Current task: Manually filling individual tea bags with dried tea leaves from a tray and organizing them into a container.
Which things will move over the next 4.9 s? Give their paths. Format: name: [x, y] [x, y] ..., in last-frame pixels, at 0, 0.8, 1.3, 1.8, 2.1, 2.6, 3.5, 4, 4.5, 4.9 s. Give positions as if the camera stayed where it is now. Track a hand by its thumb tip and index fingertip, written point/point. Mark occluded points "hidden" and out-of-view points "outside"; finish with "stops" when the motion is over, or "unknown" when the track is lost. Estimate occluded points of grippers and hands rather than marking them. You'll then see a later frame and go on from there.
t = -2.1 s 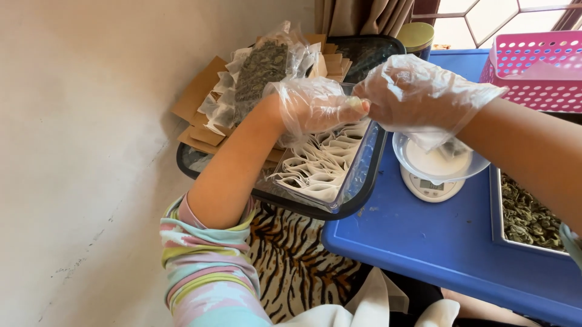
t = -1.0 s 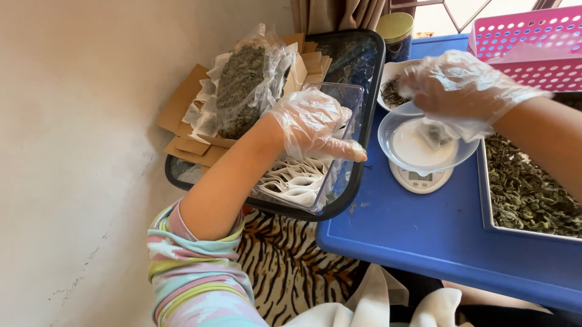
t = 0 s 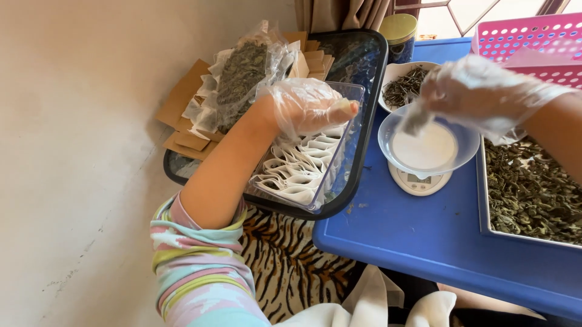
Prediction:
left hand: [358, 110]/[349, 111] [314, 55]/[346, 89] [355, 94]/[317, 112] [362, 106]/[337, 109] [369, 105]/[333, 109] [361, 103]/[328, 112] [317, 107]/[308, 106] [315, 105]/[316, 105] [335, 146]/[330, 145] [526, 287]/[542, 273]
right hand: [402, 126]/[416, 125] [340, 91]/[341, 97] [349, 90]/[354, 100] [368, 92]/[359, 90] [369, 92]/[365, 97] [369, 97]/[362, 101] [379, 94]/[359, 100] [363, 97]/[345, 106] [489, 188]/[467, 178] [543, 254]/[542, 237]

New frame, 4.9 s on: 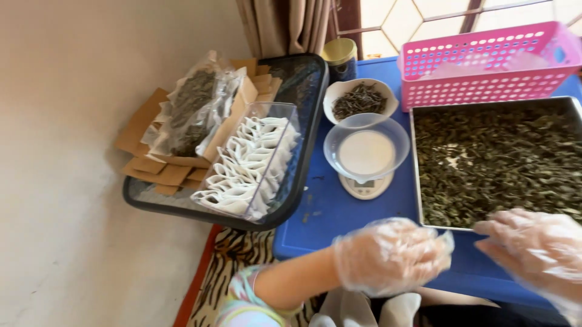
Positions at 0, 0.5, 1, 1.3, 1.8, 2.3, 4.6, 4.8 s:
left hand: [434, 273]/[448, 259] [462, 236]/[480, 229] [454, 240]/[453, 227] [453, 240]/[463, 218] [454, 241]/[468, 219] [450, 243]/[464, 218] [454, 237]/[448, 229] [454, 238]/[452, 229]
right hand: [478, 244]/[477, 228] [464, 231]/[454, 212] [508, 215]/[519, 150] [494, 214]/[493, 164] [488, 135]/[498, 99] [464, 185]/[441, 153] unknown

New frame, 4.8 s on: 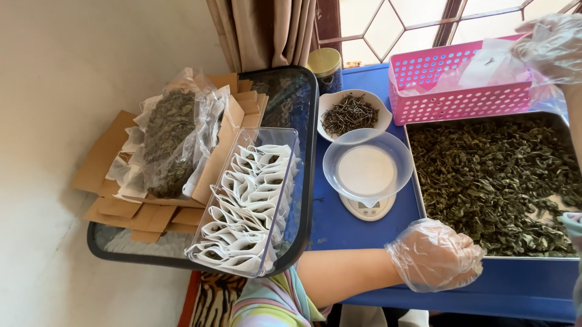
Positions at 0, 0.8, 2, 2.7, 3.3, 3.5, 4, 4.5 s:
white drawstring tea bag: hidden [508, 48] [500, 171] [500, 171] [500, 171] [500, 171] [506, 146] [514, 153]
empty white tea bag: hidden [472, 111] [475, 113] [464, 121] [458, 86] [456, 75] stops
left hand: [478, 268]/[470, 255] [471, 271]/[471, 251] [481, 274]/[480, 252] [484, 275]/[471, 261] [487, 279]/[487, 255] [488, 273]/[475, 264] [502, 225]/[505, 211] [486, 162]/[483, 141]

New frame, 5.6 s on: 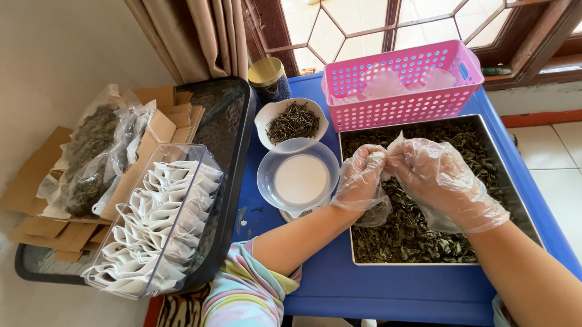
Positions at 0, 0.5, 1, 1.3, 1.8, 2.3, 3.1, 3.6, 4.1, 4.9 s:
white drawstring tea bag: [387, 163] [390, 157] [389, 161] [395, 163] [393, 157] [395, 158] [396, 160] [395, 158] [392, 163] [399, 162]
left hand: [381, 156]/[387, 156] [386, 159]/[389, 159] [386, 156]/[384, 157] [388, 160]/[389, 158] [391, 160]/[391, 161] [390, 158]/[391, 159] [391, 159]/[391, 164] [386, 160]/[389, 164] [384, 161]/[390, 166] [393, 171]/[394, 174]
right hand: [401, 157]/[400, 152] [400, 162]/[399, 163] [396, 160]/[397, 163] [404, 159]/[400, 164] [404, 162]/[401, 166] [406, 162]/[394, 161] [412, 161]/[413, 170] [404, 161]/[399, 160] [401, 176]/[387, 162] [396, 179]/[385, 149]

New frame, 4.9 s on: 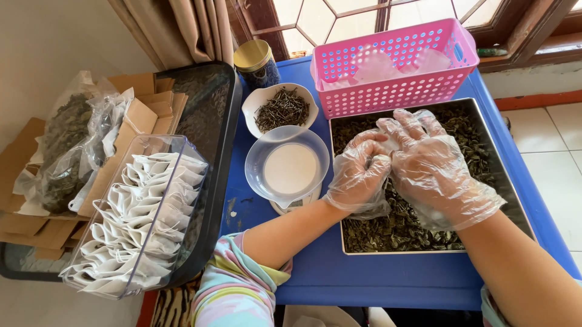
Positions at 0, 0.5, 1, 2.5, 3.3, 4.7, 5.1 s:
white drawstring tea bag: [389, 148] [393, 164] [390, 153] [387, 153] [388, 155] [394, 159] [391, 166]
left hand: [383, 157]/[384, 160] [400, 176]/[407, 146] [388, 156]/[389, 149] [389, 164]/[387, 143] [389, 166]/[389, 143] [389, 156]/[394, 147] [389, 154]/[391, 153]
right hand: [387, 165]/[377, 134] [397, 173]/[403, 176] [414, 159]/[391, 150] [421, 145]/[419, 131] [413, 143]/[414, 140] [416, 145]/[413, 152] [407, 153]/[404, 158]

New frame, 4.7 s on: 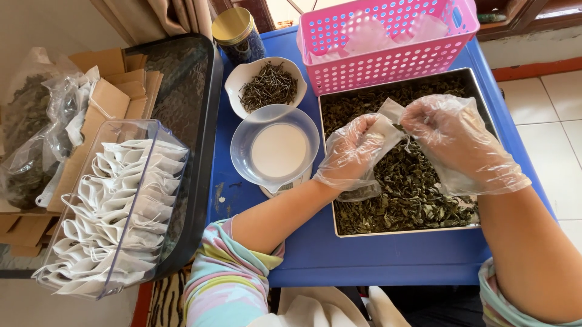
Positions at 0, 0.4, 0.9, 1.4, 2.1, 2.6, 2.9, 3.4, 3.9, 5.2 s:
white drawstring tea bag: [386, 135] [383, 143] [374, 136] [373, 137] [384, 127] [375, 136] [381, 138] [354, 127] [357, 127] [380, 139]
left hand: [380, 132]/[386, 122] [381, 130]/[382, 129] [368, 122]/[370, 120] [373, 126]/[372, 122] [367, 122]/[363, 117] [391, 152]/[389, 127] [395, 152]/[394, 142] [370, 128]/[361, 131] [371, 128]/[363, 131] [393, 150]/[385, 149]
right hand: [409, 120]/[406, 128] [399, 129]/[396, 134] [393, 125]/[392, 122] [382, 140]/[376, 135] [403, 115]/[400, 111] [396, 125]/[384, 126] [394, 136]/[380, 143] [387, 171]/[378, 157] [394, 131]/[392, 138] [402, 127]/[395, 124]

